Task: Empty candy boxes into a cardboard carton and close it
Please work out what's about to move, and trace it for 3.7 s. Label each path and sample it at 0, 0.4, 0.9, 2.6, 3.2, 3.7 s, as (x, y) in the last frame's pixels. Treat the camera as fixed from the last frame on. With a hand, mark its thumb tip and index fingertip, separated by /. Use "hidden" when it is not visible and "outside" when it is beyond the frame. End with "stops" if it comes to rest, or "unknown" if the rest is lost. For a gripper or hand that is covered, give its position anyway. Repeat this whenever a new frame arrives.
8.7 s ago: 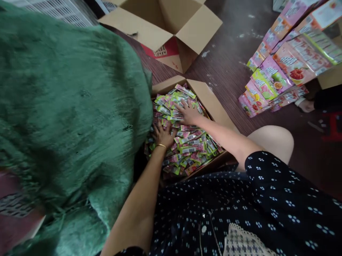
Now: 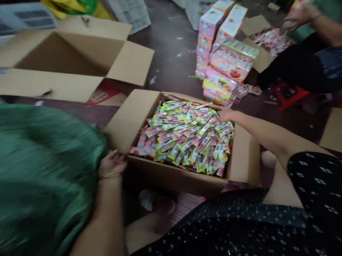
cardboard carton of candy sachets: (183, 142) (189, 144) (192, 143) (185, 145) stops
left hand: (122, 154)/(114, 153) (111, 154)/(102, 151) (92, 147)/(91, 147) (163, 151)/(164, 145) (165, 153)/(164, 146) (160, 151)/(160, 145)
right hand: (217, 122)/(218, 117) (217, 123)/(220, 116) (217, 124)/(220, 117) (208, 132)/(204, 122) (185, 121)/(186, 110) (186, 119)/(194, 114)

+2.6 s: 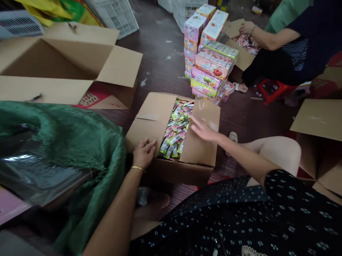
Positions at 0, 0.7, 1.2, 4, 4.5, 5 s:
cardboard carton of candy sachets: (174, 139) (173, 136) (175, 138) (186, 129) (181, 132) (178, 130)
left hand: (154, 146)/(155, 141) (155, 148)/(154, 142) (151, 146)/(151, 141) (132, 132)/(117, 120) unknown
right hand: (192, 125)/(190, 116) (173, 117)/(174, 107) (175, 115)/(182, 111) (174, 139)/(160, 126) (185, 132)/(178, 126) (191, 122)/(190, 112)

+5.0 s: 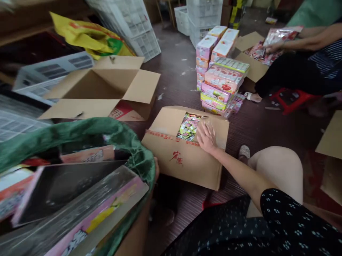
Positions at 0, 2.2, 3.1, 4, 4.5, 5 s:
cardboard carton of candy sachets: (186, 144) (199, 156) stops
right hand: (199, 137)/(198, 127) (203, 166)/(201, 155) (203, 166)/(201, 155) (204, 166)/(199, 158) unknown

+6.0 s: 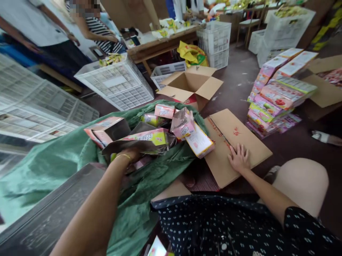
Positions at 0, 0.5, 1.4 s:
empty green and pink candy box: (138, 123) (148, 146) (148, 146)

